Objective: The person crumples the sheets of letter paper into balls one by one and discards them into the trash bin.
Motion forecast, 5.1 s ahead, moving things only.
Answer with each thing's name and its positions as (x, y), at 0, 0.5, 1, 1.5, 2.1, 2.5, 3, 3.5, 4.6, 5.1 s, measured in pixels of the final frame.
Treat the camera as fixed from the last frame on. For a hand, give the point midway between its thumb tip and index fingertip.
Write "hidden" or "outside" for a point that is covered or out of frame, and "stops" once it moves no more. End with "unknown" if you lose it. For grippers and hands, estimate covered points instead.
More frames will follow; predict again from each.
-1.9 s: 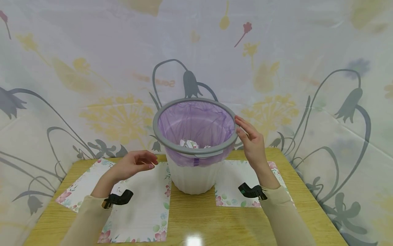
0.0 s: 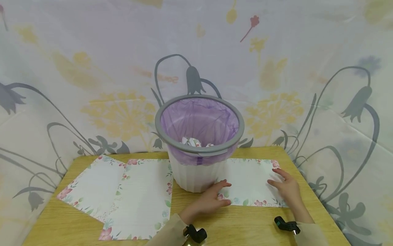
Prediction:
floral-bordered letter paper: (252, 182) (251, 182) (250, 183) (248, 183) (246, 181) (249, 187) (246, 191) (241, 189) (240, 187) (243, 186)
left hand: (232, 192) (232, 192) (231, 190) (232, 191) (237, 183) (237, 178) (241, 177) (239, 176) (237, 181) (238, 181)
right hand: (271, 175) (267, 179) (263, 180) (261, 181) (256, 179) (253, 182) (247, 191) (242, 191) (241, 177) (242, 184)

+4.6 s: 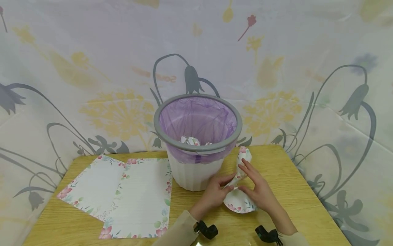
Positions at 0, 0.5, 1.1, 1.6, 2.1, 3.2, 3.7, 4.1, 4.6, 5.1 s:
floral-bordered letter paper: (238, 184) (241, 184) (243, 184) (244, 184) (243, 185) (235, 188) (237, 189) stops
left hand: (236, 179) (236, 180) (239, 182) (236, 184) (237, 187) (227, 179) (227, 178) (231, 180) (236, 190) (235, 184)
right hand: (240, 176) (241, 182) (244, 182) (246, 183) (243, 185) (239, 184) (239, 185) (242, 183) stops

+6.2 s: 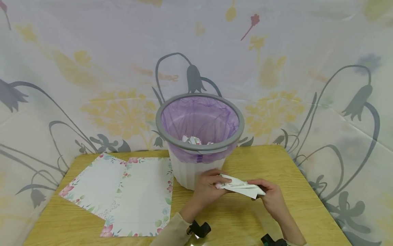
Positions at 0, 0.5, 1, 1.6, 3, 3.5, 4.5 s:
right hand: (250, 184) (260, 188) (255, 192) (258, 189) (244, 188) (242, 184) (239, 185)

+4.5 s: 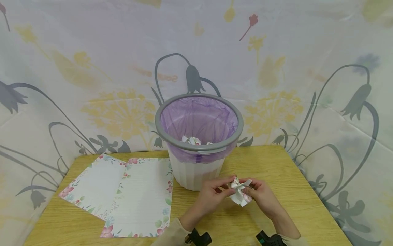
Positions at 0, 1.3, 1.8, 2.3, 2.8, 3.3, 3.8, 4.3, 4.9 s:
floral-bordered letter paper: (240, 191) (234, 191) (237, 194) (234, 191) (232, 189) (231, 189) (232, 189) (229, 190) (224, 194)
left hand: (236, 183) (234, 188) (232, 188) (230, 186) (233, 187) (235, 187) (234, 186) (234, 189) (228, 195)
right hand: (239, 185) (236, 185) (248, 189) (238, 185) (236, 186) (238, 183) (237, 185) (235, 185) (238, 176)

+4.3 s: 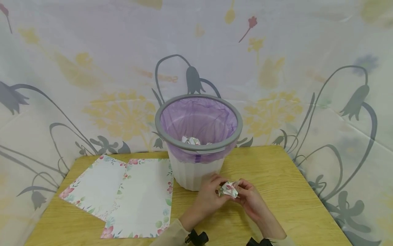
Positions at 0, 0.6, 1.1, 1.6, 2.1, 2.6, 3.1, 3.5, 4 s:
floral-bordered letter paper: (228, 191) (224, 194) (200, 196) (166, 180) (145, 159) (135, 145) (135, 126) (146, 115) (167, 107)
left hand: (234, 189) (228, 195) (203, 196) (170, 180) (147, 160) (138, 146) (138, 129) (150, 117) (170, 110)
right hand: (235, 185) (238, 177) (244, 164) (245, 147) (243, 125) (238, 121) stops

